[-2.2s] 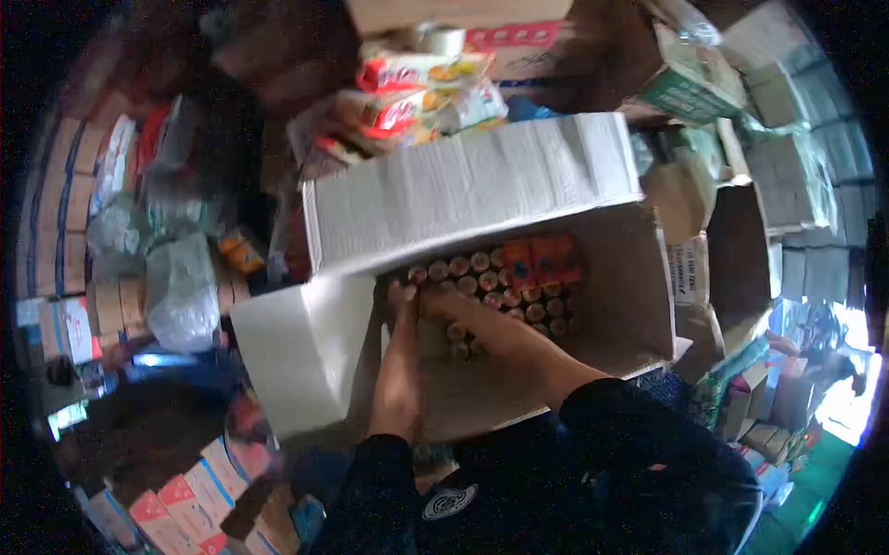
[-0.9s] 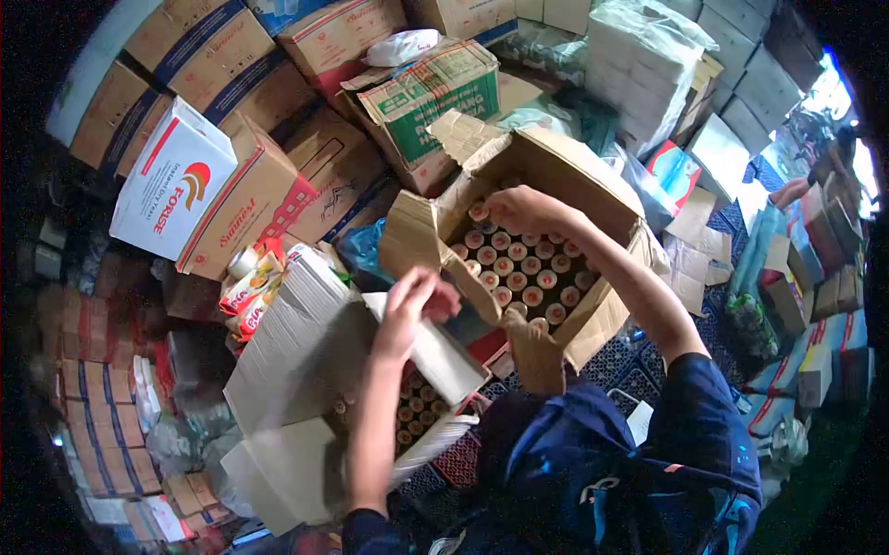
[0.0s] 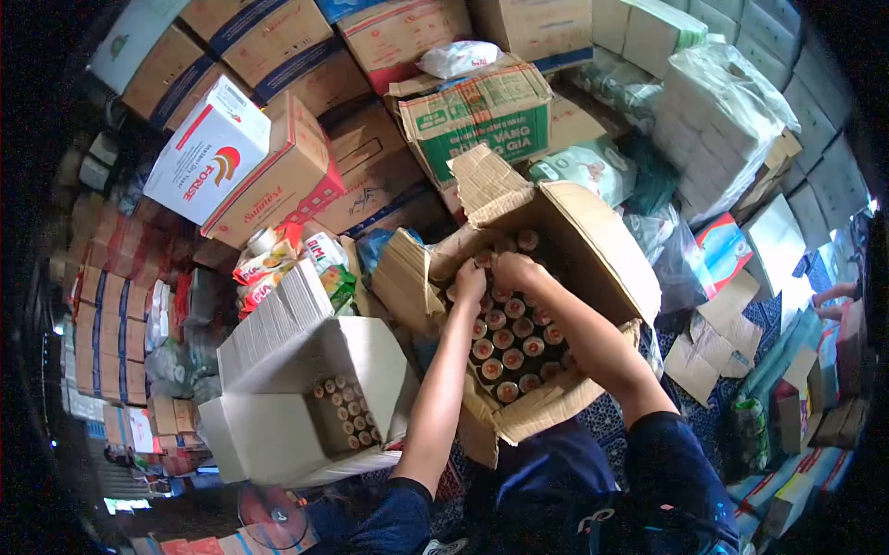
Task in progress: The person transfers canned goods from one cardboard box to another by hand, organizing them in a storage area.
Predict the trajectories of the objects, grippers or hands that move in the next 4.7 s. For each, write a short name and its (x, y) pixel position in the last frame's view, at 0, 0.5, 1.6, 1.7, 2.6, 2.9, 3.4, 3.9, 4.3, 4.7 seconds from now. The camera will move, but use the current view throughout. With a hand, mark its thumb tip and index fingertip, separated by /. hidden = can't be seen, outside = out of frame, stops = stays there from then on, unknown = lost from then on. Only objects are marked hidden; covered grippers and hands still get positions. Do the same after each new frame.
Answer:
bunch of small gold-lidded jars: (486, 261) (493, 268) (440, 305) (399, 324) (308, 409) (325, 404) (330, 404) stops
left hand: (481, 264)/(481, 260) (490, 271)/(485, 263) (439, 309)/(440, 291) (396, 330)/(397, 309) (312, 401)/(311, 405) (322, 402)/(325, 404) (334, 407)/(332, 404) (333, 403)/(331, 405) (327, 391)/(322, 396) (326, 375)/(326, 379)
right hand: (503, 293)/(498, 264) (498, 289)/(501, 268) (442, 329)/(446, 292) (406, 352)/(398, 314) (302, 426)/(298, 408) (327, 423)/(334, 408) (335, 426)/(326, 402) (342, 418)/(337, 402) (327, 399)/(323, 375) (375, 359)/(371, 335)

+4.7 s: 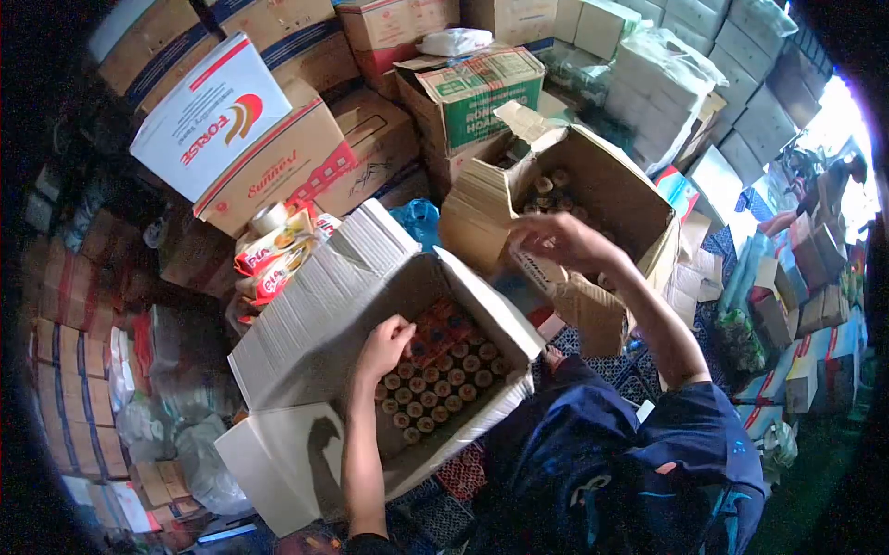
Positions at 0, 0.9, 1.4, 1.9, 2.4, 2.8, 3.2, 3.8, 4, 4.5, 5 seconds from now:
bunch of small gold-lidded jars: hidden (552, 180) (548, 190) (552, 196) (560, 202) (484, 250) (360, 405) (376, 418) (375, 415) (381, 415) (373, 416)
left hand: (411, 328)/(406, 338) (536, 178)/(540, 186) (536, 193)/(538, 200) (544, 196)/(539, 196) (547, 202)/(543, 201) (485, 245)/(475, 239) (360, 399)/(356, 391) (377, 423)/(373, 416) (381, 420)/(372, 415) (382, 418)/(371, 413) (372, 411)/(362, 408)
right hand: (525, 248)/(510, 229) (555, 194)/(548, 184) (554, 204)/(545, 198) (550, 203)/(544, 190) (566, 210)/(562, 196) (519, 249)/(490, 230) (392, 405)/(366, 404) (394, 429)/(381, 414) (389, 429)/(374, 415) (398, 427)/(395, 422) (396, 404)/(369, 394)

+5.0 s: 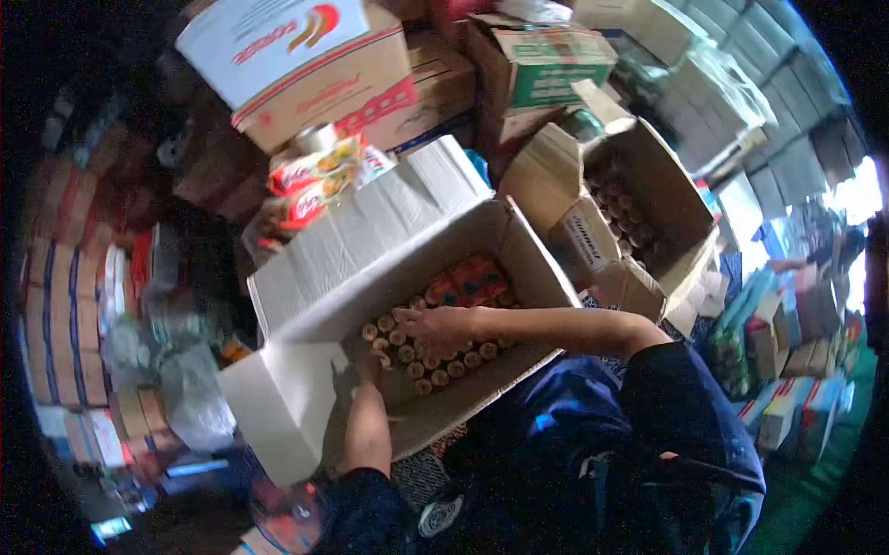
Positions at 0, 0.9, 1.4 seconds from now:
bunch of small gold-lidded jars: (385, 362) (433, 345) (433, 345)
left hand: (383, 357)/(373, 353) (633, 164)/(623, 167) (592, 177)/(581, 187)
right hand: (428, 352)/(402, 338) (621, 177)/(617, 162) (615, 180)/(609, 176)

